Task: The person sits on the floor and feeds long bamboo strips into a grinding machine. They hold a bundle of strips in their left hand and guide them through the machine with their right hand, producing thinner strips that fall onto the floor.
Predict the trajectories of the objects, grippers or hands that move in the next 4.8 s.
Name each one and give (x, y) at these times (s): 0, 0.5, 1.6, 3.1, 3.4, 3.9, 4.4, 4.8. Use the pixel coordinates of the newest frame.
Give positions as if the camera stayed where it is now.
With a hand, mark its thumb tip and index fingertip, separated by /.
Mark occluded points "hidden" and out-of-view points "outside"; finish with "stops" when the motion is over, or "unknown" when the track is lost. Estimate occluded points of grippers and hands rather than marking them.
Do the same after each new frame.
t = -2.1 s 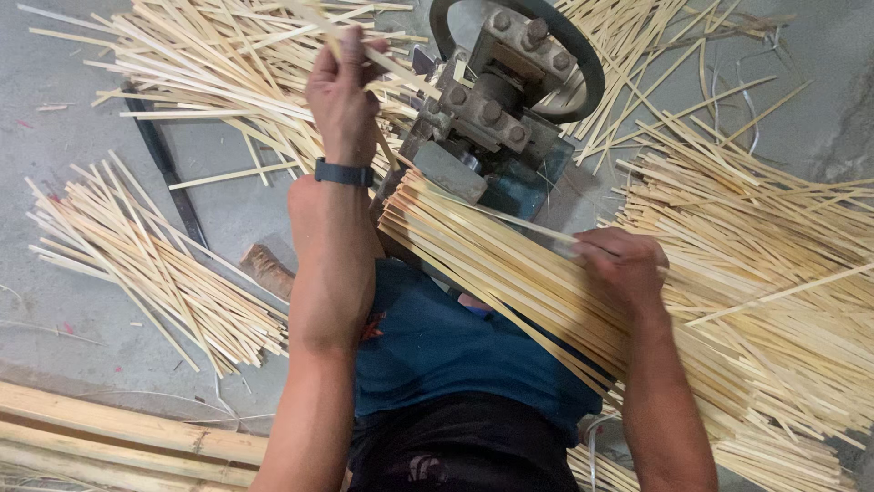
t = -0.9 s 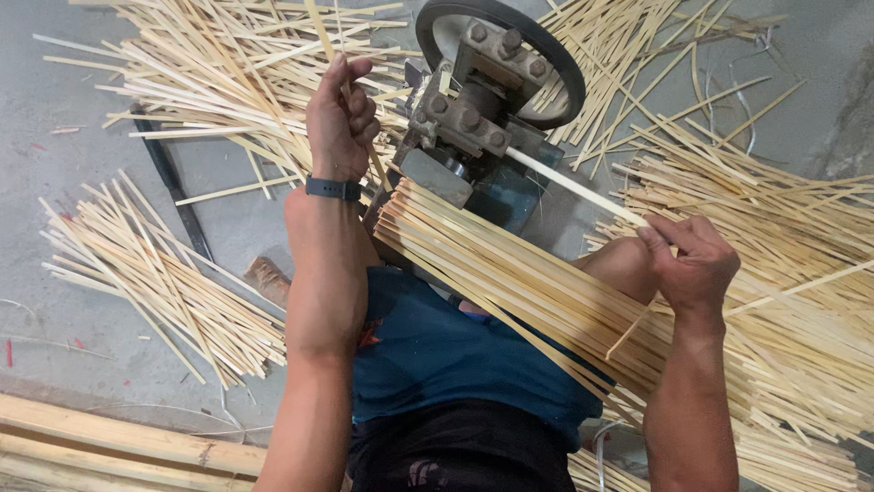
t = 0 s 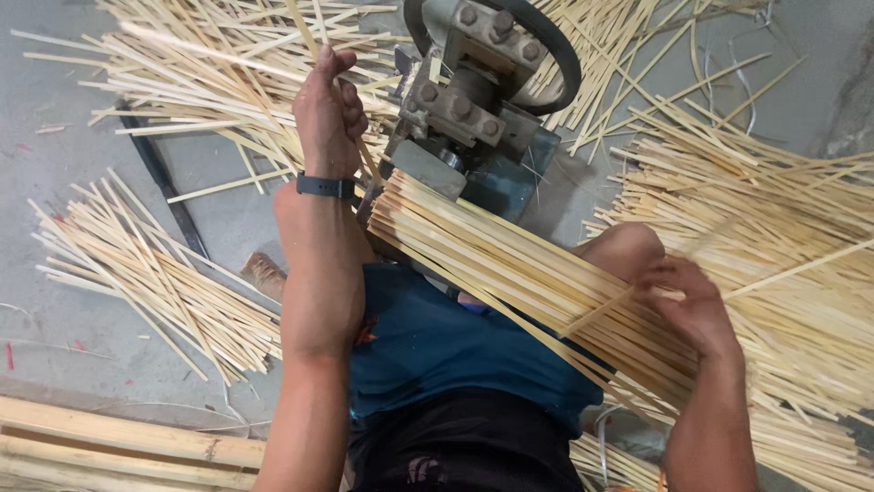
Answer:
small bundle of thin bamboo strips: (328, 82) (327, 85) (295, 81) (289, 88) (294, 93) (316, 94) (294, 86) (248, 98)
single bamboo strip: hidden hidden (619, 239) (305, 76) hidden hidden hidden hidden
single bamboo strip: hidden hidden hidden hidden (621, 214) (523, 166) hidden hidden
single bamboo strip: hidden hidden hidden hidden hidden hidden (582, 247) (622, 209)
left hand: (322, 50)/(349, 61) (340, 56)/(351, 70) (268, 48)/(297, 51) (268, 48)/(293, 42) (291, 43)/(318, 51) (343, 54)/(352, 62) (289, 37)/(300, 38) (260, 49)/(234, 53)
right hand: (642, 295)/(646, 273) (584, 190)/(580, 183) (617, 232)/(613, 230) (577, 246)/(580, 246) (632, 217)/(634, 214) (581, 201)/(581, 202) (586, 248)/(584, 245) (628, 206)/(626, 205)

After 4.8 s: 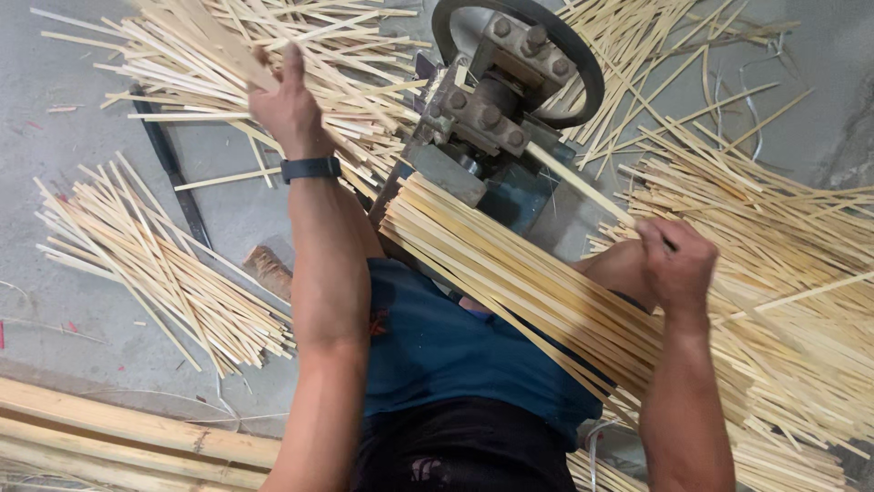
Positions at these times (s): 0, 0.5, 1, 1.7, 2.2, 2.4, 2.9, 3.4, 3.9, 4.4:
small bundle of thin bamboo strips: (270, 87) (351, 86) (291, 76) (298, 82) (319, 88) (334, 89) (352, 87) (299, 78) (291, 88) (335, 86)
single bamboo strip: (635, 224) (535, 168) hidden hidden hidden hidden hidden hidden hidden hidden
single bamboo strip: hidden hidden hidden (609, 272) (654, 249) (611, 219) (368, 38) (315, 72) hidden hidden
single bamboo strip: hidden hidden hidden hidden hidden hidden hidden hidden (659, 252) (670, 237)
left hand: (287, 40)/(260, 42) (381, 46)/(395, 59) (279, 35)/(305, 35) (281, 40)/(306, 45) (338, 38)/(352, 74) (370, 50)/(363, 53) (378, 44)/(380, 40) (282, 37)/(310, 21) (291, 47)/(302, 56) (362, 48)/(369, 73)
right hand: (642, 221)/(639, 220) (600, 213)/(600, 208) (572, 263)/(574, 252) (616, 278)/(613, 265) (664, 248)/(662, 250) (635, 234)/(637, 230) (565, 272)/(568, 268) (574, 267)/(570, 262) (664, 261)/(668, 253) (676, 243)/(679, 242)

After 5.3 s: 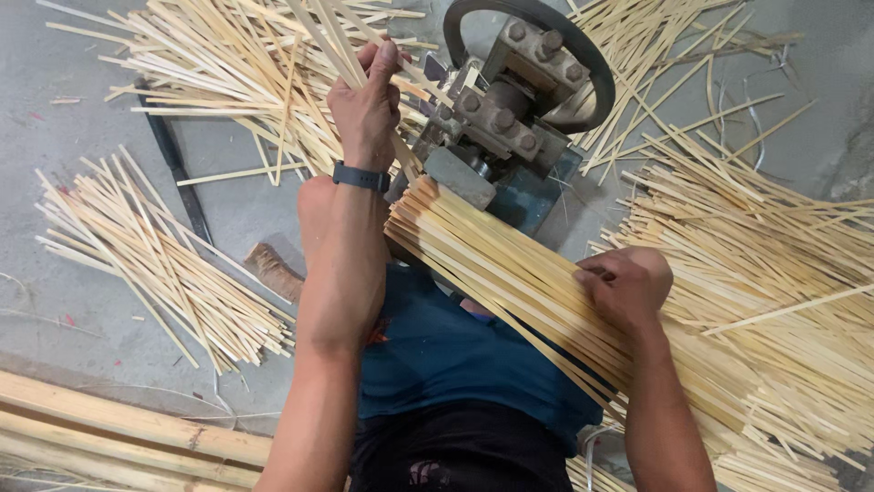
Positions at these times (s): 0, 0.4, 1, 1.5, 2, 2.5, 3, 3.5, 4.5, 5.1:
small bundle of thin bamboo strips: (359, 85) (308, 75) (292, 82) (364, 80) (293, 81) (348, 81) (359, 75) (306, 80) (343, 83) (277, 87)
single bamboo strip: (382, 44) (323, 67) hidden hidden hidden hidden hidden hidden hidden hidden
single bamboo strip: hidden (610, 273) (633, 230) (479, 128) (307, 73) hidden hidden hidden hidden hidden
single bamboo strip: hidden hidden hidden hidden (647, 251) (550, 171) (381, 50) hidden hidden hidden
single bamboo strip: hidden hidden hidden hidden hidden hidden hidden (665, 251) (375, 53) hidden
single bamboo strip: hidden hidden hidden hidden hidden hidden hidden hidden (578, 267) (632, 234)
left hand: (384, 47)/(393, 48) (291, 33)/(322, 22) (312, 45)/(302, 48) (387, 36)/(402, 56) (274, 44)/(304, 46) (379, 46)/(385, 52) (380, 33)/(395, 39) (301, 28)/(316, 51) (362, 42)/(365, 41) (282, 43)/(279, 38)
right hand: (580, 274)/(581, 267) (610, 276)/(614, 270) (628, 235)/(631, 228) (599, 245)/(597, 231) (657, 253)/(662, 249) (618, 224)/(625, 213) (567, 269)/(568, 262) (671, 254)/(673, 269) (577, 268)/(585, 263) (637, 232)/(639, 228)

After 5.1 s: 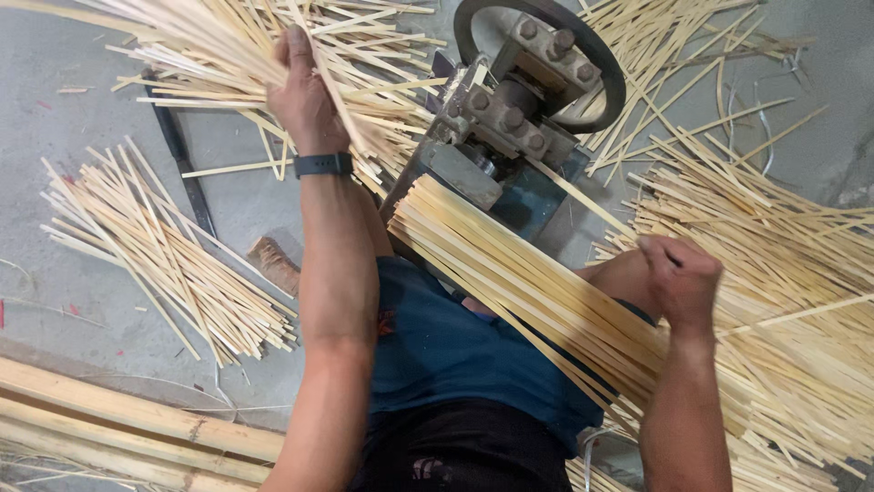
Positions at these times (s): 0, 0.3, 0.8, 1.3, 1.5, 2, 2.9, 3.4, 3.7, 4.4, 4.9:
small bundle of thin bamboo strips: (287, 79) (333, 75) (359, 69) (328, 74) (337, 79) (347, 81) (348, 81) (355, 79) stops
single bamboo strip: (639, 239) (553, 176) (386, 45) hidden hidden hidden hidden hidden hidden hidden hidden
single bamboo strip: hidden hidden hidden (680, 256) (657, 245) (558, 173) hidden hidden hidden hidden hidden
single bamboo strip: hidden hidden hidden hidden hidden hidden (586, 268) (632, 237) (574, 189) hidden hidden
single bamboo strip: hidden hidden hidden hidden hidden hidden hidden hidden hidden (586, 194) (548, 168)
left hand: (294, 35)/(290, 31) (366, 39)/(367, 41) (384, 31)/(393, 50) (317, 25)/(341, 64) (338, 32)/(353, 64) (368, 35)/(370, 65) (367, 35)/(367, 62) (376, 31)/(381, 71) (379, 38)/(387, 50) (378, 40)/(381, 49) (392, 41)/(396, 46)
right hand: (645, 237)/(646, 233) (610, 217)/(611, 212) (585, 272)/(584, 269) (689, 254)/(694, 264) (664, 237)/(663, 241) (611, 212)/(609, 209) (582, 265)/(591, 266) (642, 232)/(646, 236) (609, 232)/(617, 231) (623, 208)/(618, 204) (604, 219)/(604, 218)

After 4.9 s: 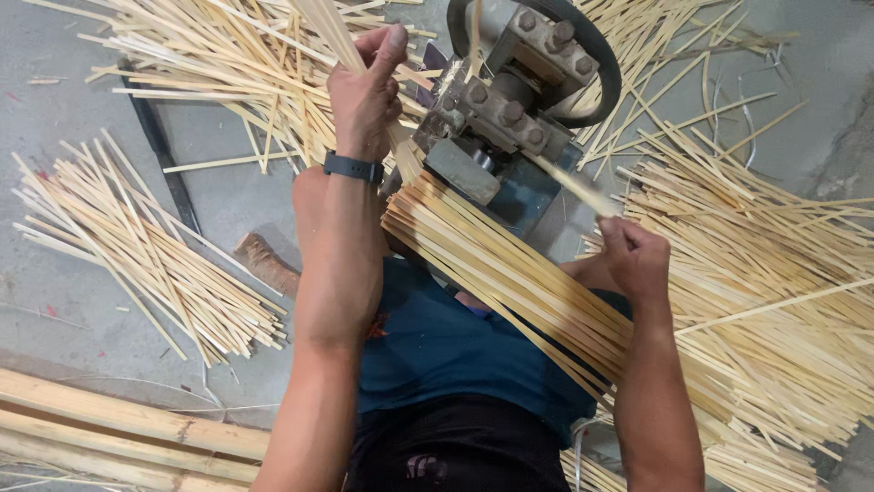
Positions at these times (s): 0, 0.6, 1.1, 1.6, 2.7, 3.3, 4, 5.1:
small bundle of thin bamboo strips: (359, 74) (359, 72) (362, 75) (368, 77) (311, 76) (298, 75) (316, 63) (380, 67)
single bamboo strip: hidden (616, 269) (627, 226) (540, 168) (333, 75) hidden hidden hidden
single bamboo strip: hidden hidden hidden hidden (652, 268) (560, 178) hidden hidden
single bamboo strip: hidden hidden hidden hidden hidden hidden (612, 270) (403, 59)
left hand: (394, 35)/(397, 40) (387, 31)/(387, 42) (396, 37)/(397, 48) (397, 37)/(412, 55) (302, 26)/(327, 26) (321, 33)/(321, 38) (308, 14)/(331, 10) (404, 28)/(415, 32)
right hand: (601, 219)/(600, 217) (637, 272)/(631, 271) (638, 231)/(643, 230) (608, 229)/(607, 241) (656, 268)/(659, 270) (618, 219)/(622, 213) (617, 277)/(618, 270) (574, 269)/(578, 263)

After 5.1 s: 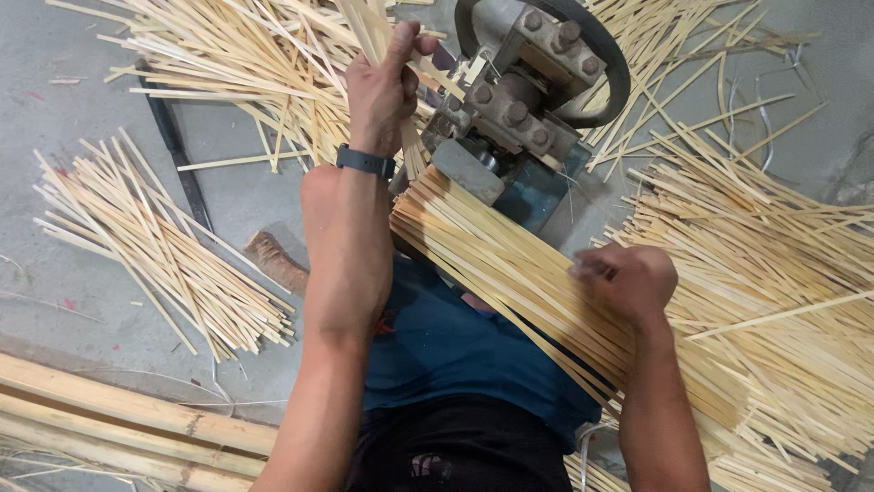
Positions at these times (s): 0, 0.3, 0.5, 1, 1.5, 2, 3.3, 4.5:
small bundle of thin bamboo strips: (380, 66) (332, 58) (310, 63) (342, 71) (372, 70) (317, 63) stops
single bamboo strip: (403, 57) (362, 50) hidden hidden hidden hidden hidden hidden
single bamboo strip: hidden hidden (609, 270) (654, 244) (535, 158) (345, 58) hidden hidden
left hand: (404, 26)/(415, 30) (337, 11)/(357, 15) (301, 15)/(323, 13) (356, 22)/(368, 47) (397, 26)/(408, 51) (309, 12)/(340, 27) (301, 17)/(332, 30) (311, 17)/(331, 20)
right hand: (577, 267)/(581, 260) (592, 267)/(596, 264) (612, 271)/(615, 269) (657, 248)/(665, 241) (611, 244)/(617, 229) (678, 268)/(678, 269) (675, 266)/(679, 261) (613, 274)/(614, 268)

